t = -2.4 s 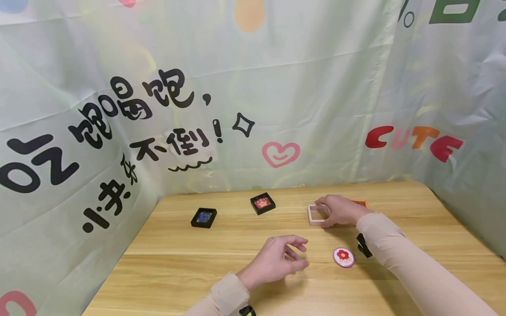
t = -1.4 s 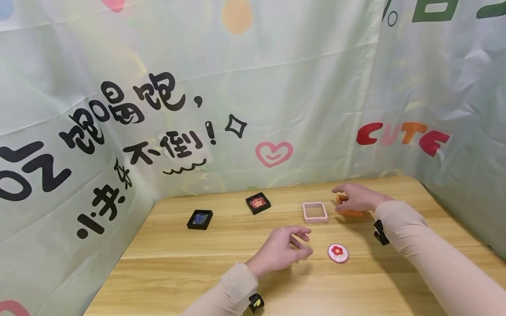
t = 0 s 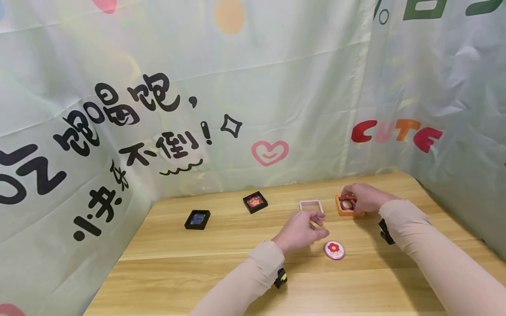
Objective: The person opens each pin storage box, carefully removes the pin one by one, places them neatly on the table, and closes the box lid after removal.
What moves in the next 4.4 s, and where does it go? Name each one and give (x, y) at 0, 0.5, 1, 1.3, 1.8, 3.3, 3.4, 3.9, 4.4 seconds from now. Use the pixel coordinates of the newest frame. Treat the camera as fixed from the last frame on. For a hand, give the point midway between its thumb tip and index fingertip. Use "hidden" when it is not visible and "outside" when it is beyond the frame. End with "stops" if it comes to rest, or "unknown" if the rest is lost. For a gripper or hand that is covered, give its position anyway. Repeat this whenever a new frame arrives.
orange pin storage box: (349, 205) (352, 208) (352, 208) (352, 208) (350, 209) (358, 214) stops
purple round cartoon pin: (347, 205) (351, 207) (352, 207) (352, 208) (350, 207) (358, 213) stops
left hand: (333, 227) (345, 220) (344, 211) (340, 206) (346, 207) (349, 218) (348, 219) (348, 223) (351, 223)
right hand: (356, 208) (364, 211) (363, 210) (364, 212) (356, 214) (368, 222) (367, 222) stops

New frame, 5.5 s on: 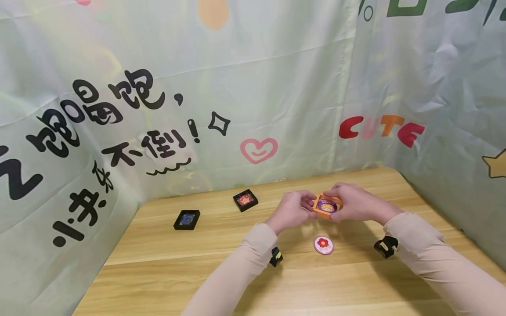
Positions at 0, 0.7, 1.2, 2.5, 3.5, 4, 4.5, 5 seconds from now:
orange pin storage box: (327, 206) (317, 208) (307, 213) (289, 228) (281, 232) (279, 235) (275, 236) (274, 237)
purple round cartoon pin: (327, 206) (316, 209) (307, 215) (288, 228) (280, 232) (278, 234) (274, 236) (273, 237)
left hand: (324, 209) (313, 211) (305, 216) (288, 232) (281, 236) (279, 239) stops
right hand: (331, 208) (320, 210) (312, 215) (294, 230) (285, 232) (282, 235) (278, 237) (278, 238)

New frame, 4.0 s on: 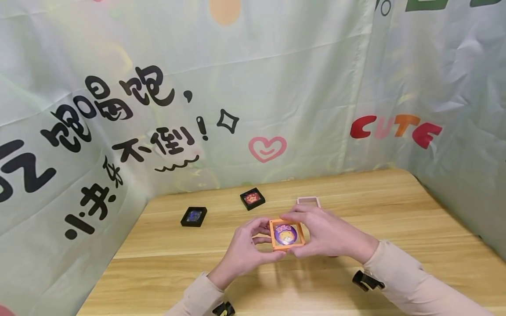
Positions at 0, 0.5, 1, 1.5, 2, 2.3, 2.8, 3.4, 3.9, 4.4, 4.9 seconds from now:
orange pin storage box: (286, 235) (283, 236) (281, 238) (282, 240) (282, 242) (284, 244) stops
purple round cartoon pin: (285, 234) (282, 236) (281, 238) (280, 240) (282, 242) (282, 243) (284, 246) stops
left hand: (286, 239) (285, 241) (284, 242) (284, 244) (285, 247) (287, 248) (287, 251) stops
right hand: (290, 235) (286, 238) (285, 238) (284, 241) (285, 244) (287, 247) (297, 256) stops

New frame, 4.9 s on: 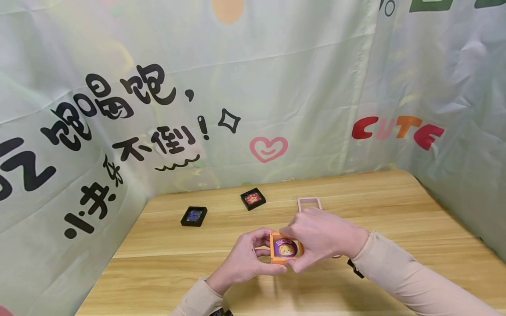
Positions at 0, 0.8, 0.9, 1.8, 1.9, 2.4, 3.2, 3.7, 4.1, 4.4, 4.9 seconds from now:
right hand: (299, 256) (301, 253) (300, 253) (297, 249) (298, 249) (300, 254) (301, 256) (302, 257) (300, 255) (301, 252) (300, 243)

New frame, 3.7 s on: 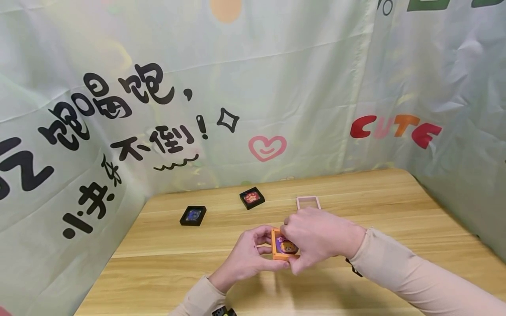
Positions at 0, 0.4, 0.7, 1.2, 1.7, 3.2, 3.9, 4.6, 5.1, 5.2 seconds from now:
orange pin storage box: (288, 245) (287, 244) (286, 244) (285, 241) (284, 238) (286, 230) (282, 229) (279, 226) stops
purple round cartoon pin: (288, 246) (287, 244) (286, 243) (284, 241) (282, 238) (285, 236) (282, 236) (279, 233) stops
left hand: (291, 250) (290, 249) (290, 248) (289, 245) (285, 241) (288, 241) (284, 240) (281, 239) stops
right hand: (301, 255) (299, 253) (300, 251) (299, 241) (291, 237) (287, 212) (284, 209) (298, 204) (303, 205) (302, 208)

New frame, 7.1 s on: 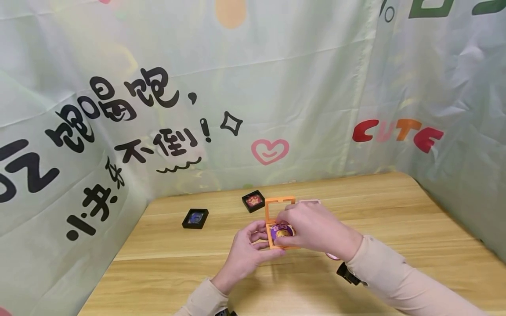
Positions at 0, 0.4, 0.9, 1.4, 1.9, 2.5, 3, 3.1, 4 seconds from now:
orange pin storage box: (282, 226) (282, 226) (282, 226) (281, 226) (279, 224) (276, 223) (275, 223) stops
purple round cartoon pin: (281, 233) (281, 233) (281, 233) (282, 232) (285, 231) (292, 230) (299, 228) (301, 228) (310, 232)
left hand: (284, 238) (282, 239) (281, 239) (281, 238) (281, 237) (278, 237) (276, 237) stops
right hand: (285, 237) (283, 237) (283, 236) (282, 237) (284, 236) (293, 233) (302, 231) (303, 231) (312, 235)

